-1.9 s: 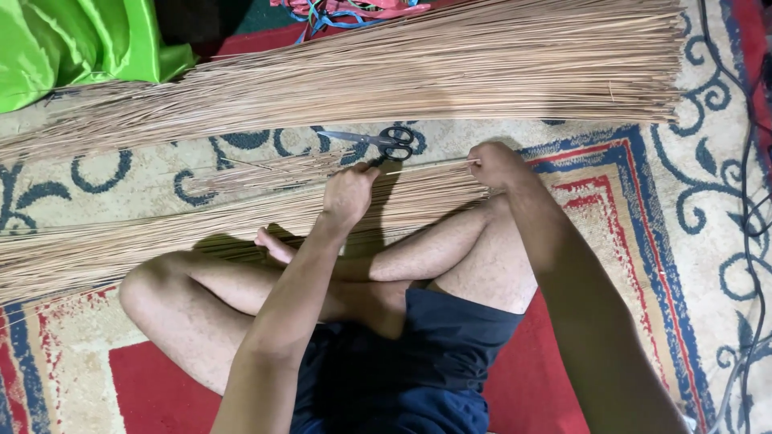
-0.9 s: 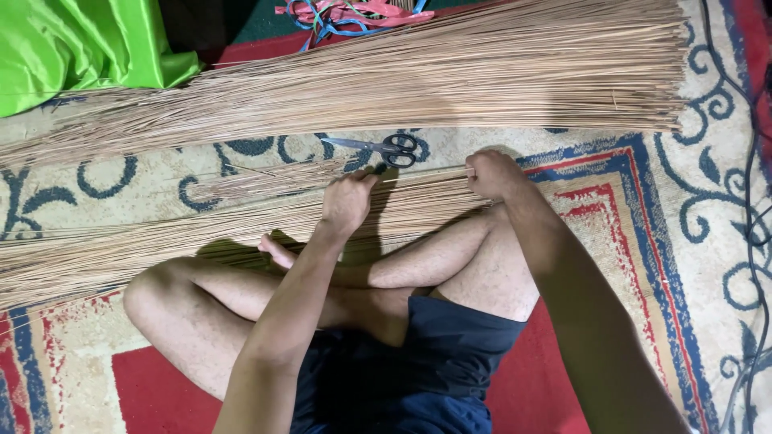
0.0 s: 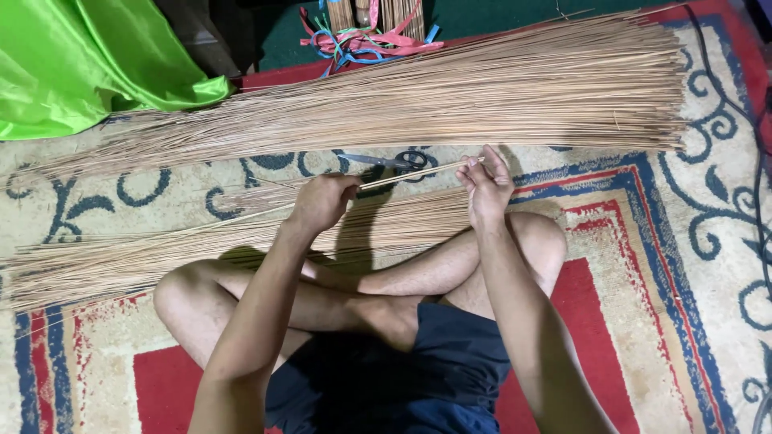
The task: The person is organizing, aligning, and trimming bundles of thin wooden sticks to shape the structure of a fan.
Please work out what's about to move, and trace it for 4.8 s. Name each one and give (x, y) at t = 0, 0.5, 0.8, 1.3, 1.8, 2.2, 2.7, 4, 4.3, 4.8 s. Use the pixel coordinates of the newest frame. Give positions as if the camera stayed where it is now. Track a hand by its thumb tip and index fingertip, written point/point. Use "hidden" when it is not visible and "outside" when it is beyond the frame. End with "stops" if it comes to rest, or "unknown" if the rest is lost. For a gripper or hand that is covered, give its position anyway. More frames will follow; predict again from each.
pair of thin wooden sticks: (241, 218) (241, 224) (236, 229) (245, 223) (240, 215) (271, 207) (310, 196) (421, 188) (474, 177) (486, 195)
left hand: (352, 191)/(358, 193) (348, 197)/(351, 207) (351, 198)/(354, 207) (360, 202)/(361, 207) (355, 213)/(353, 213) (348, 203)/(356, 203) (322, 203)/(331, 199) (336, 205)/(344, 202) (315, 208)/(317, 200) (328, 211)/(335, 206)
right hand: (473, 160)/(487, 148) (475, 161)/(485, 150) (475, 162)/(485, 151) (411, 179)/(399, 161) (402, 201)/(400, 200) (403, 202)/(405, 201) (439, 191)/(436, 191) (412, 197)/(409, 197) (464, 187)/(466, 187) (371, 207)/(371, 210)

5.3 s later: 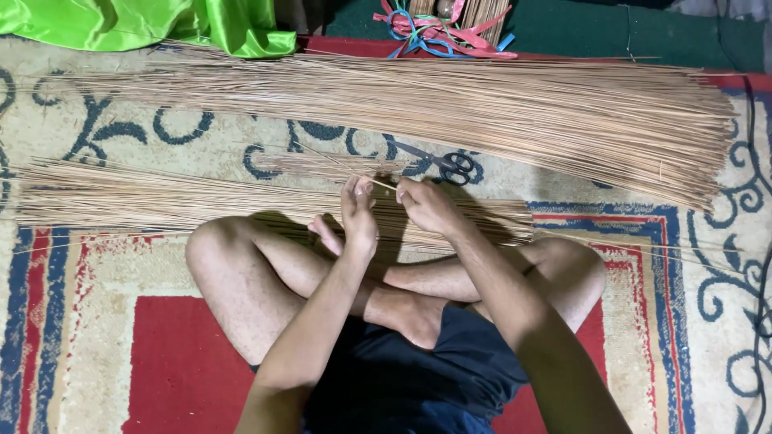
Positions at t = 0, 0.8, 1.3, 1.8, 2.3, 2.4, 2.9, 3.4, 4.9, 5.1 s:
black-handled scissors: (437, 159) (432, 158) (437, 151) (421, 134) (417, 154) (410, 153) (392, 153) (397, 156) (432, 158) (432, 160)
pair of thin wooden sticks: (525, 229) (517, 229) (519, 224) (517, 227) (466, 232) (467, 231) (466, 231) (461, 232) (523, 239) (509, 223)
left hand: (360, 190)/(356, 178) (359, 182)/(368, 170) (365, 178)/(375, 166) (369, 179)/(378, 167) (378, 182)/(388, 171) (380, 183)/(390, 171) (383, 185)/(393, 172) (382, 184)/(391, 172) (364, 191)/(374, 181) (337, 176)/(346, 167)
right hand: (406, 197)/(401, 203) (457, 179)/(463, 169) (437, 192)/(442, 182) (410, 178)/(422, 178) (427, 176)/(445, 163) (414, 172)/(438, 165) (414, 141)/(421, 156) (420, 147)/(425, 154) (449, 173)/(447, 166) (437, 210)/(429, 212)

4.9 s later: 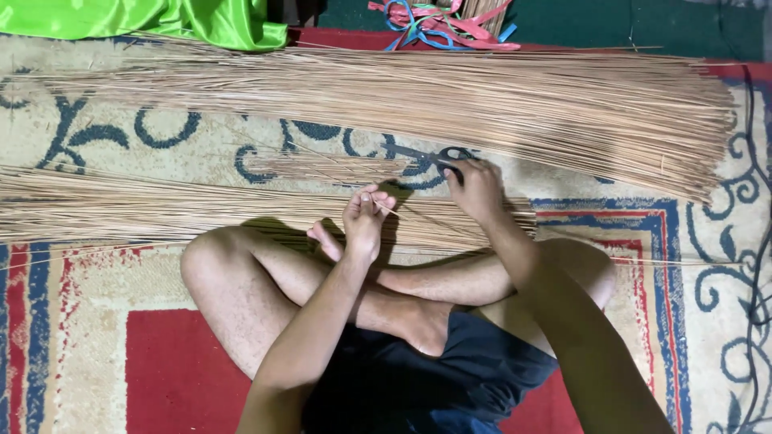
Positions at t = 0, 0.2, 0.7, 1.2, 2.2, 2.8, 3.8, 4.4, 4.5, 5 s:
pair of thin wooden sticks: (525, 250) (512, 233) (489, 220) (442, 200) (331, 191) hidden hidden hidden hidden hidden
left hand: (363, 194)/(374, 184) (334, 178)/(344, 169) (375, 171)/(365, 139) (338, 193)/(345, 187) (307, 197)/(305, 192) (309, 215)/(302, 200) (308, 216)/(302, 200) (308, 191)/(306, 178) (311, 188)/(310, 175) (300, 170)/(306, 137)
right hand: (450, 176)/(448, 169) (441, 219)/(431, 220) (441, 211)/(438, 212) (478, 213)/(471, 206) (463, 214)/(459, 208) (456, 214)/(451, 210) (454, 217)/(450, 212) (440, 217)/(442, 206) (431, 215)/(432, 205) (358, 183)/(361, 164)

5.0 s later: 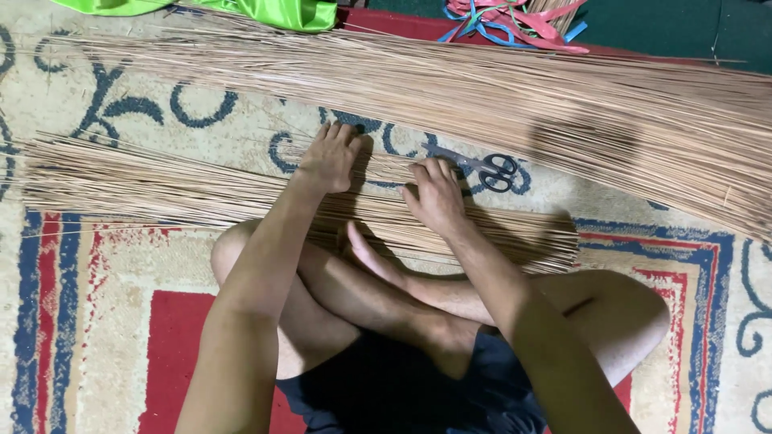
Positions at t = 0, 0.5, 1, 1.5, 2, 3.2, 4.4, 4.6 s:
pair of thin wooden sticks: hidden hidden hidden hidden (427, 127) (345, 181) (321, 183) (321, 186)
left hand: (348, 172)/(355, 139) (358, 173)/(362, 148) (359, 129)/(356, 118) (364, 85)/(361, 86) (340, 127)/(334, 132) (432, 204)/(432, 203) (463, 204)/(463, 201) (450, 209)/(455, 203)
right hand: (406, 190)/(411, 170) (383, 178)/(383, 151) (421, 121)/(425, 112) (426, 112)/(433, 100) (478, 153)/(479, 150) (454, 208)/(451, 202) (563, 225)/(557, 223) (556, 227)/(551, 223)

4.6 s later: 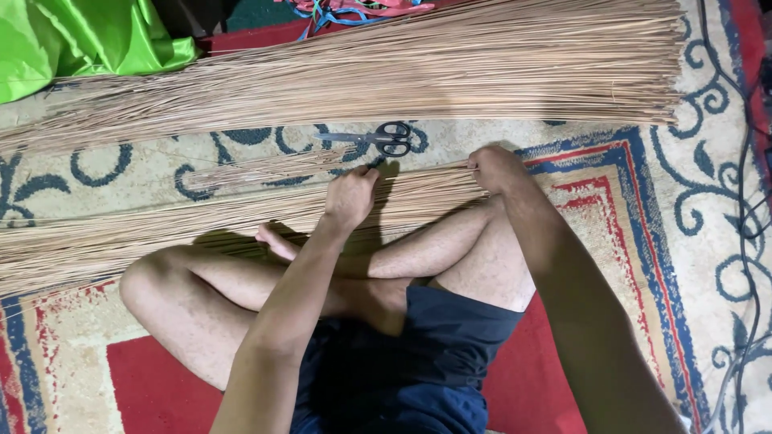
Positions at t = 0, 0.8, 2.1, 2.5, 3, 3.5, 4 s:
pair of thin wooden sticks: (235, 203) (232, 209) (226, 191) (239, 197) (235, 196) (232, 195) (217, 188)
left hand: (368, 187)/(372, 180) (365, 193)/(372, 185) (357, 159)/(361, 159) (374, 161)/(376, 162) (367, 161)/(368, 166) (345, 166)/(350, 176) (368, 176)/(374, 180)
right hand: (476, 173)/(472, 171) (476, 183)/(472, 180) (483, 129)/(495, 114) (481, 127)/(501, 109) (486, 129)/(507, 111) (490, 127)/(509, 113) (402, 175)/(399, 169)

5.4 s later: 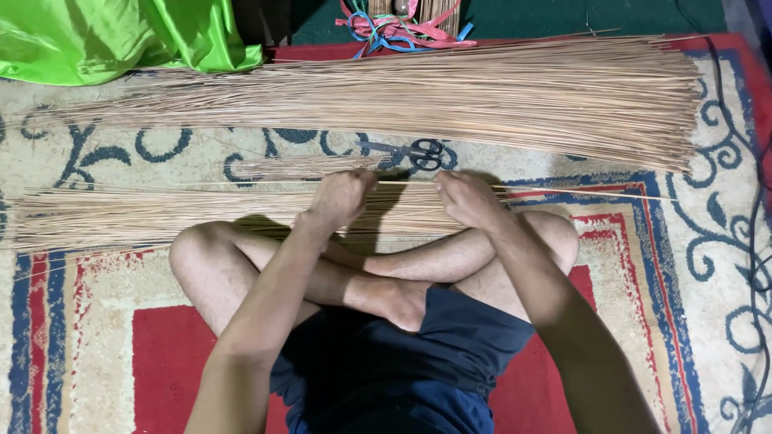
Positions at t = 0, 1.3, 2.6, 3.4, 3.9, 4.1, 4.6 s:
black-handled scissors: (404, 151) (404, 151) (405, 152) (402, 140) (379, 150) stops
pair of thin wooden sticks: (392, 182) (507, 201) (478, 215) (439, 204) (435, 209) stops
left hand: (363, 187)/(365, 190) (350, 197)/(354, 200) (337, 181)/(342, 167) (352, 179)/(359, 167) (359, 178)/(367, 166) stops
right hand: (444, 188)/(438, 189) (405, 198)/(405, 201) (419, 161)/(422, 156) (406, 158)/(420, 140) (383, 143)/(401, 142) (383, 141)/(399, 141) (379, 151)/(400, 136)

